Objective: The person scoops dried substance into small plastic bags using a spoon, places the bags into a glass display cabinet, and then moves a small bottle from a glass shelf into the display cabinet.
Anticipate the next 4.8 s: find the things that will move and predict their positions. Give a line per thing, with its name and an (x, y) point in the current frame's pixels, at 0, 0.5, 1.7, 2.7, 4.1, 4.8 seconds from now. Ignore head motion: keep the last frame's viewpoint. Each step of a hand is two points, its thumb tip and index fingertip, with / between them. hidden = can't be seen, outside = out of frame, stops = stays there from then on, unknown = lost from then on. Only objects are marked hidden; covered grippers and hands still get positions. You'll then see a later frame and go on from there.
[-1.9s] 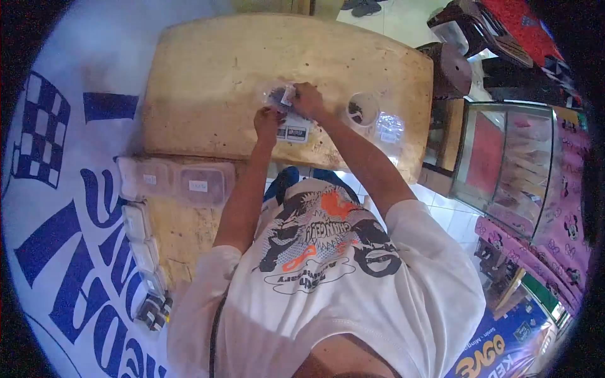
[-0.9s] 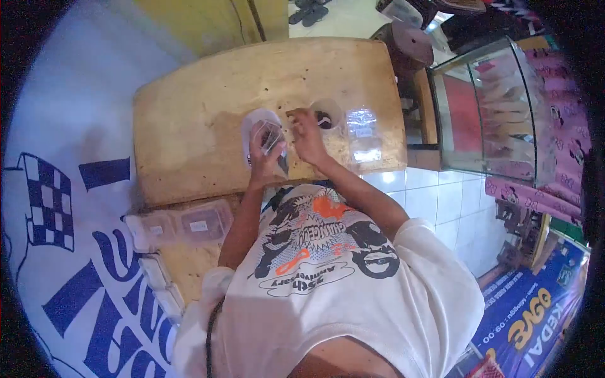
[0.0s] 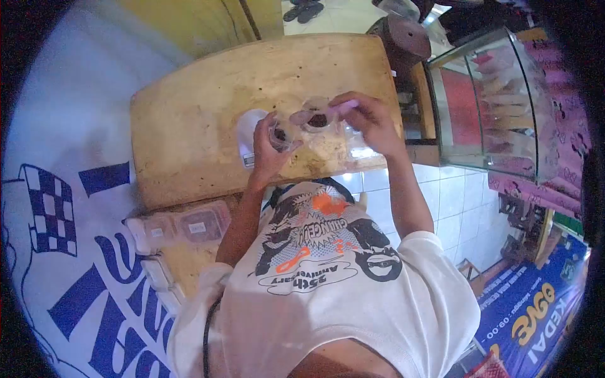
labelled zip bag of dark coffee beans: (281, 135) (303, 126) (294, 123) (301, 121) (255, 129) (251, 128)
small pink plastic spoon: (342, 106) hidden (343, 105) (330, 110) hidden (312, 116)
left hand: (300, 143)/(274, 114) (316, 133)/(306, 105) (305, 126)/(290, 101) (309, 126)/(294, 102) (241, 139)/(241, 130) (230, 148)/(235, 145)
right hand: (345, 112)/(338, 104) (311, 126)/(312, 124) (348, 104)/(345, 106) (346, 103)/(341, 105) (256, 111)/(257, 110) (256, 115)/(254, 107)

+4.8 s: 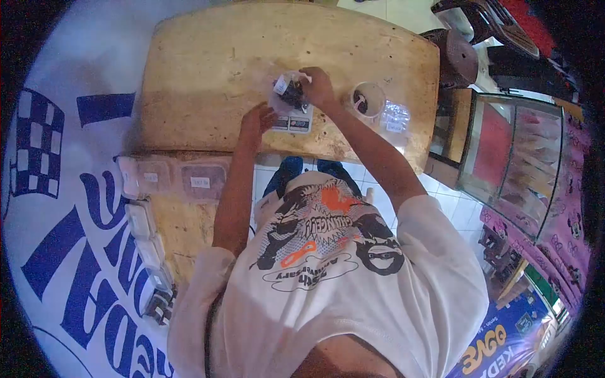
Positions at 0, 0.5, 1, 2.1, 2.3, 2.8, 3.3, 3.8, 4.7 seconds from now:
labelled zip bag of dark coffee beans: (290, 91) (296, 91) (288, 93) (330, 110) (337, 112) (344, 122) (363, 142) (365, 155) (367, 158)
left hand: (263, 105)/(267, 103) (280, 141)/(281, 134) (258, 93)/(248, 87) (327, 86)/(327, 82) (333, 84)/(333, 81) (339, 88)/(341, 87) (361, 146)/(365, 131) (365, 154)/(372, 146) (368, 151)/(374, 148)
right hand: (302, 79)/(302, 70) (310, 131)/(309, 120) (283, 79)/(290, 66) (348, 88)/(344, 84) (363, 88)/(352, 85) (374, 101)/(362, 98) (414, 114)/(390, 113) (376, 170)/(375, 164) (373, 170)/(372, 167)

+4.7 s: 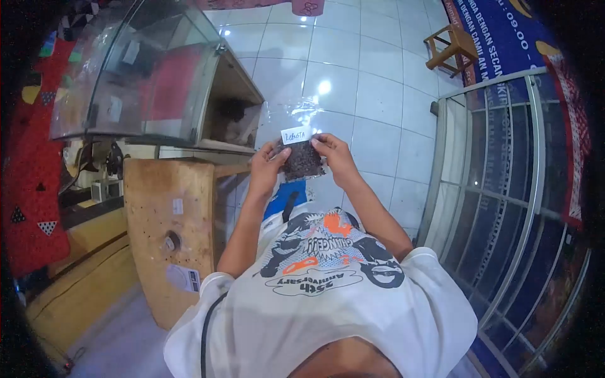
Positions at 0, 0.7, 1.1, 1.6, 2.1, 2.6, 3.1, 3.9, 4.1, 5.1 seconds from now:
labelled zip bag of dark coffee beans: (299, 148) (253, 26) (233, 5) (263, 8) (354, 112) (339, 203) (297, 101) (179, 1) outside (123, 10)
glass cabinet door: (206, 80) (206, 80) (206, 80) (206, 80) (206, 188) (206, 223) (197, 202) stops
left hand: (288, 150)/(283, 139) (250, 29)/(240, 28) (232, 9)/(219, 12) (265, 15)/(251, 19) (367, 124)/(348, 132) (348, 209)/(331, 220) (312, 112)/(300, 132) (182, 7)/(158, 19) (175, 2)/(145, 14) (116, 10)/(119, 9)
right hand: (314, 141)/(311, 141) (261, 23)/(257, 21) outside (268, 4)/(256, 2) (372, 100)/(347, 102) (353, 193)/(327, 196) (307, 84)/(285, 82) outside outside (126, 0)/(123, 15)

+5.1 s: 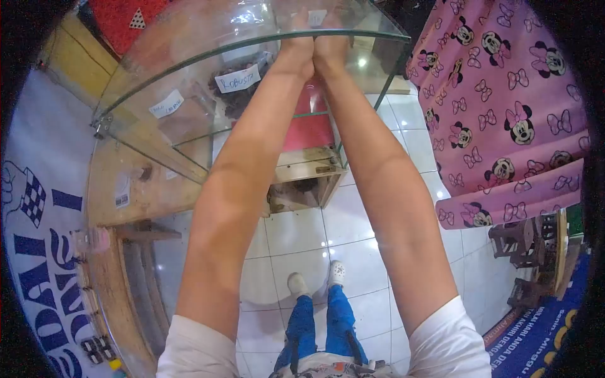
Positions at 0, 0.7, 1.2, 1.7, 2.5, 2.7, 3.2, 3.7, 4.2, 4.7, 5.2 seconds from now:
labelled zip bag of dark coffee beans: (315, 19) (304, 11) (303, 3) (302, 0) hidden hidden hidden hidden hidden hidden hidden
left hand: (300, 10)/(317, 11) outside outside outside (306, 21)/(312, 29) (299, 81)/(309, 80) (327, 265)/(320, 251) (330, 309)/(322, 300) (316, 314)/(309, 304) (320, 309)/(312, 299) (315, 284)/(309, 275)
right hand: (327, 13)/(317, 22) (313, 10)/(318, 15) (319, 3)/(313, 1) (307, 7)/(313, 5) (319, 20)/(306, 28) (325, 81)/(307, 86) (343, 261)/(343, 251) (346, 296)/(347, 288) (336, 307)/(339, 299) (335, 304)/(337, 294) (328, 279)/(332, 272)

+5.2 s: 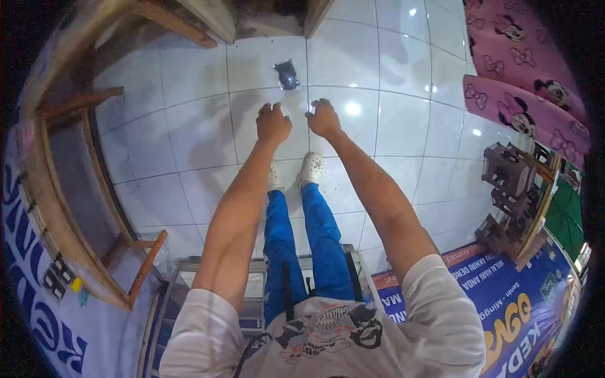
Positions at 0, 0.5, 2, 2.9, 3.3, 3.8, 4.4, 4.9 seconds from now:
labelled zip bag of dark coffee beans: (286, 76) (286, 76) (290, 99) (327, 153) (431, 257) (509, 110) hidden hidden
left hand: (286, 119)/(277, 106) (279, 101)/(271, 94) (283, 108)/(280, 103) (287, 168)/(296, 158) (355, 302)/(377, 235) (514, 63)/(481, 9) unknown
right hand: (308, 115)/(314, 105) (300, 98)/(305, 93) (299, 98)/(300, 101) (359, 174)/(346, 160) (503, 237)/(480, 219) (571, 136)/(551, 109) unknown

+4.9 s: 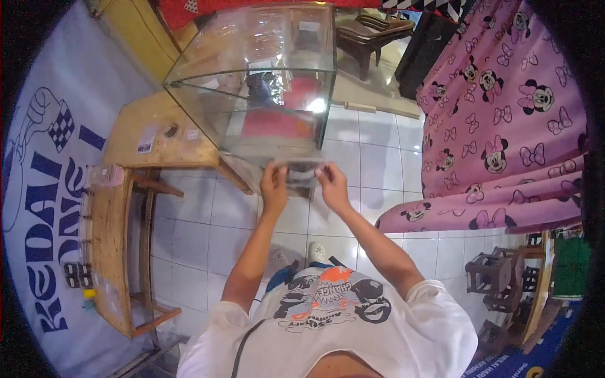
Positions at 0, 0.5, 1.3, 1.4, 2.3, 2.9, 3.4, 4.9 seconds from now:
labelled zip bag of dark coffee beans: (301, 172) (196, 252) (227, 223) (240, 194) (269, 85) (264, 84) (264, 87) (264, 78)
glass cabinet door: (255, 113) (183, 168) (177, 170) stops
left hand: (284, 169)/(285, 165) (187, 256)/(185, 246) (227, 238)/(213, 225) (236, 208)/(221, 194) (261, 90)/(247, 77) (257, 89)/(241, 76) (253, 92)/(239, 77) (265, 93)/(245, 74)
right hand: (318, 171)/(318, 170) (209, 256)/(201, 248) (235, 215)/(236, 210) (252, 192)/(253, 182) (278, 76)/(288, 69) (274, 83)/(281, 75) (273, 85)/(282, 77) (275, 87)/(288, 71)

